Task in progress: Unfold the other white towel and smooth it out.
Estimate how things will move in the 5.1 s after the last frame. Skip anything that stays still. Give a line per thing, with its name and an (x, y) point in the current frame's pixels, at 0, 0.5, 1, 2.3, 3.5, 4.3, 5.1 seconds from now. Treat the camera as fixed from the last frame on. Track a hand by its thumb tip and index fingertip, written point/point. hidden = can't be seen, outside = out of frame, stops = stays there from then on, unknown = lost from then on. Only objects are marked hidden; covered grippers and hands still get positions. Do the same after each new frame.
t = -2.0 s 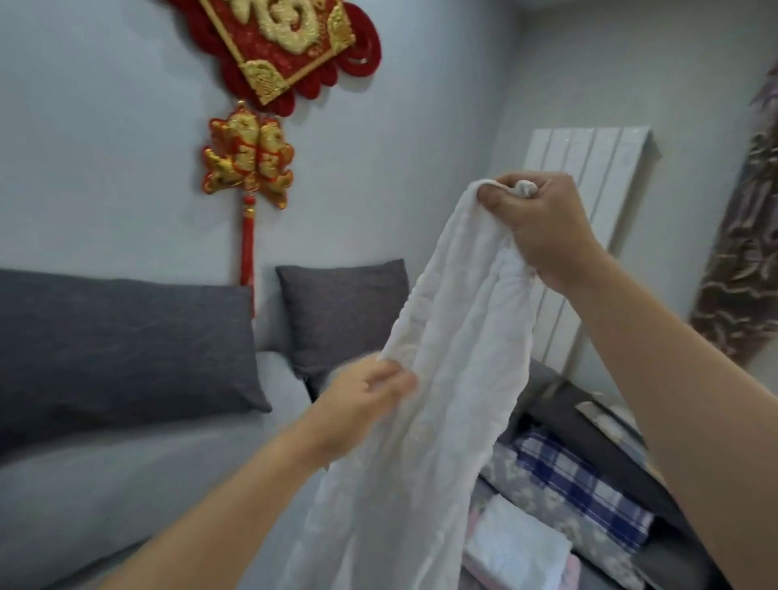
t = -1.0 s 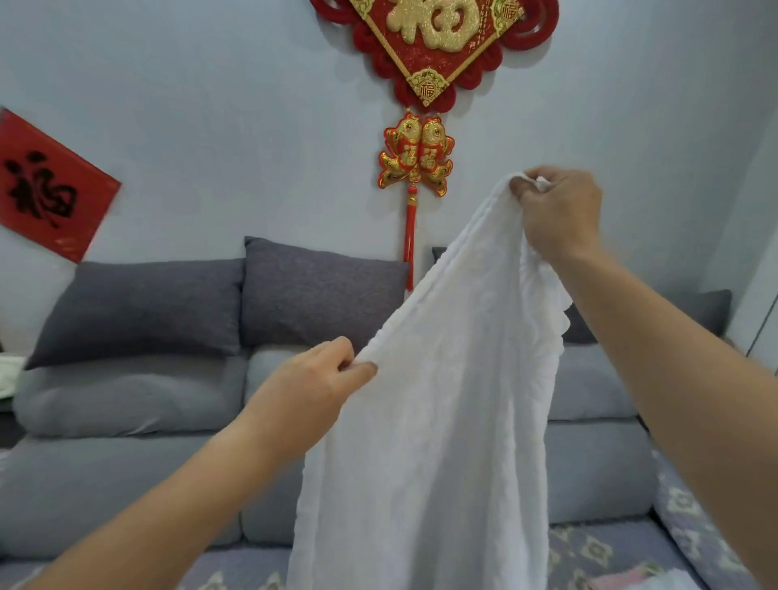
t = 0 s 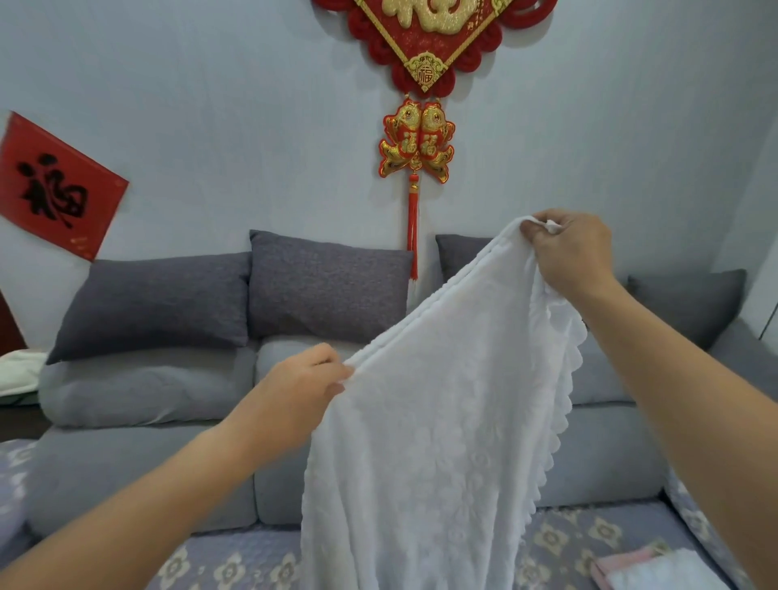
white scalloped-edge towel: (444, 420) (429, 430) (428, 434) (465, 508) (447, 504) (450, 516) (480, 524)
left hand: (341, 382)/(351, 376) (320, 362)/(302, 379) (316, 357)/(307, 358) (445, 386)/(435, 380) (346, 470)/(373, 450) (373, 492)/(390, 500) outside
right hand: (527, 219)/(520, 228) (525, 228)/(515, 237) (527, 249)/(519, 258) (438, 357)/(446, 371) (479, 324)/(473, 331) (436, 367)/(440, 377) (488, 351)/(485, 359)

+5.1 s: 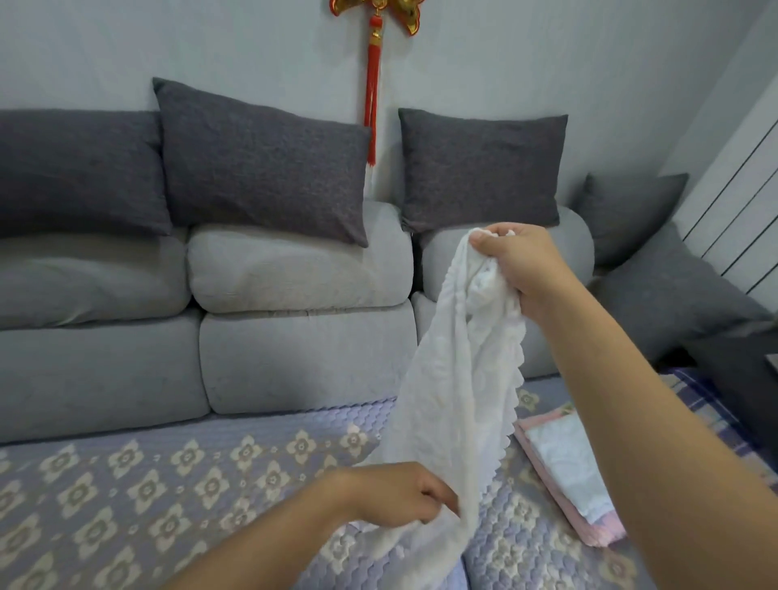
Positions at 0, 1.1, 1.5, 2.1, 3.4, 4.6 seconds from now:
white scalloped-edge towel: (452, 408) (414, 413) (388, 428) (395, 462) (391, 556) (342, 547)
left hand: (429, 509)/(465, 522) (302, 391)/(282, 411) (228, 431)/(229, 421) (242, 405)/(239, 418) outside outside
right hand: (473, 236)/(467, 245) (536, 258)/(540, 272) (512, 292)/(509, 299) (530, 387)/(526, 397) outside (401, 544)/(405, 548)

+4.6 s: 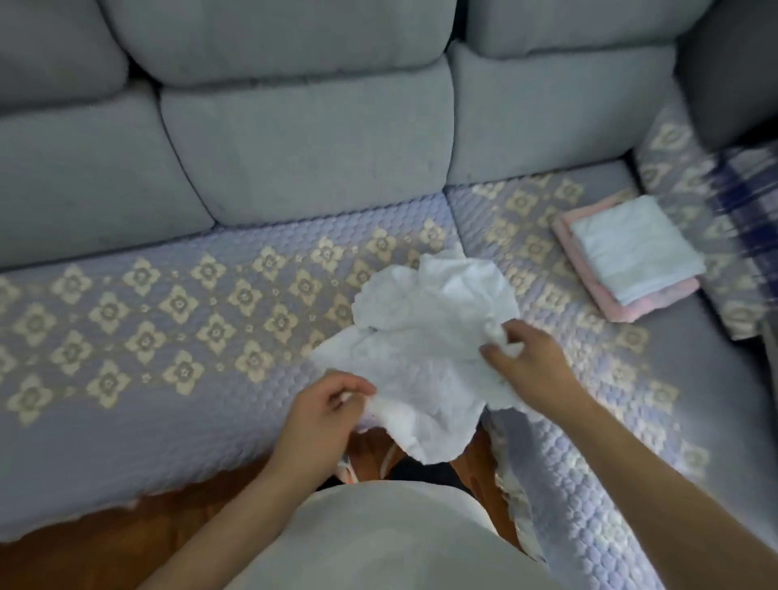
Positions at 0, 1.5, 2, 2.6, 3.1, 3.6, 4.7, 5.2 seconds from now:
white scalloped-edge towel: (423, 350) (396, 357) (398, 356) hidden (419, 277) (431, 342) hidden hidden
left hand: (358, 397)/(374, 397) (187, 390)/(191, 389) (207, 335)/(213, 320) unknown
right hand: (484, 343)/(491, 347) (495, 399)/(499, 397) (528, 358)/(536, 363) unknown

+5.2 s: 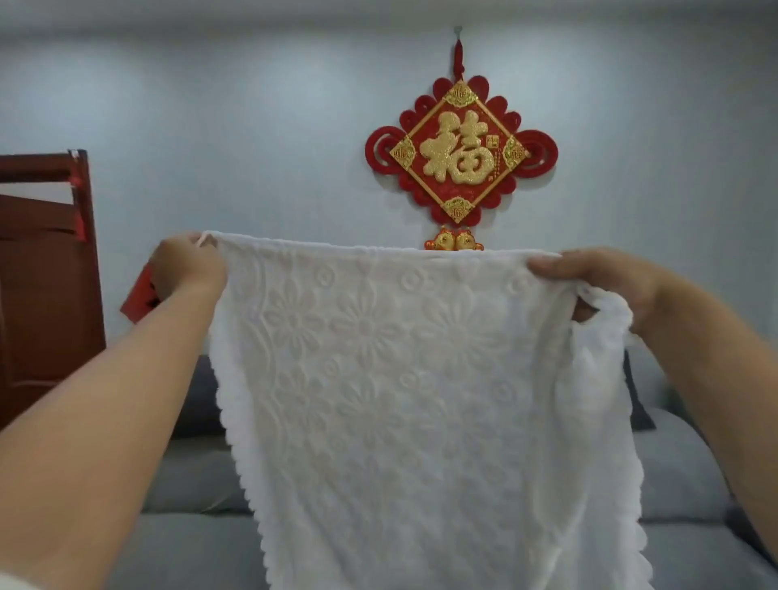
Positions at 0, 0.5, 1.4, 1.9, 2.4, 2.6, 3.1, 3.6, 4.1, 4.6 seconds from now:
white scalloped-edge towel: (419, 420) (374, 533) (305, 588) outside outside outside outside outside outside outside
left hand: (201, 241)/(212, 250) (236, 402)/(244, 389) (14, 559)/(42, 556) unknown
right hand: (528, 270)/(505, 294) (452, 415)/(463, 431) (409, 552)/(438, 572) outside outside outside outside outside outside outside

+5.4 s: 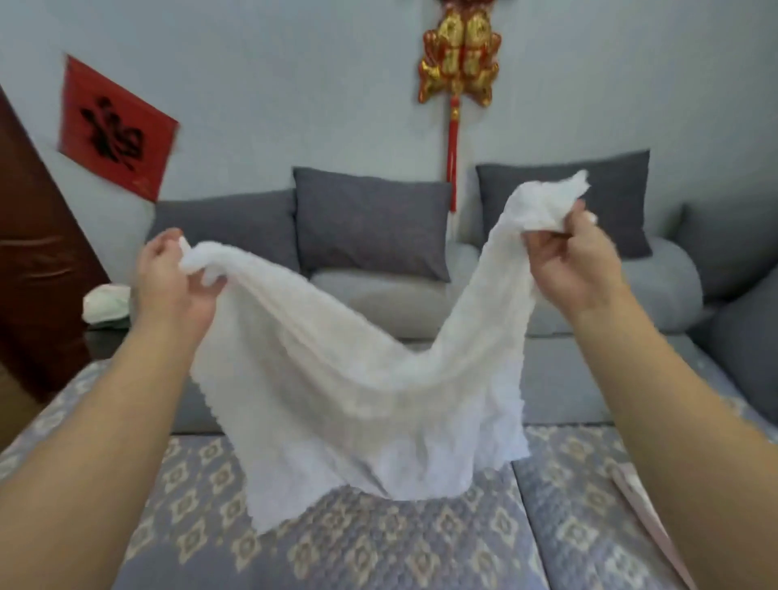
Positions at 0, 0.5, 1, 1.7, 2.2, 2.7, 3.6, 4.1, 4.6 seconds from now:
white scalloped-edge towel: (377, 389) (397, 501) (412, 582) (401, 543) (396, 528) (421, 520) (420, 509) (371, 504) (361, 515)

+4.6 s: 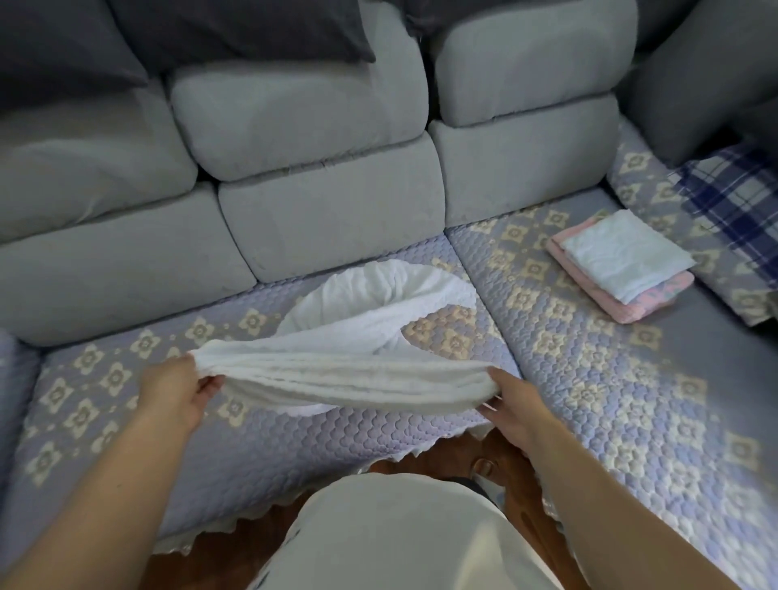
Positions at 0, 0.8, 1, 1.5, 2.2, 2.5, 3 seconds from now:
white scalloped-edge towel: (359, 343) (349, 352) (355, 359) (345, 364) (355, 364) (357, 367) (303, 194)
left hand: (198, 358)/(200, 353) (211, 363)/(215, 362) (225, 384)/(232, 380) (196, 396)/(207, 391) (226, 382)/(234, 376) (222, 409)/(235, 404) outside
right hand: (488, 373)/(484, 374) (534, 401)/(530, 390) (539, 397)/(541, 397) (522, 414)/(506, 400) (541, 418)/(536, 413) (550, 412)/(544, 407) (587, 17)/outside

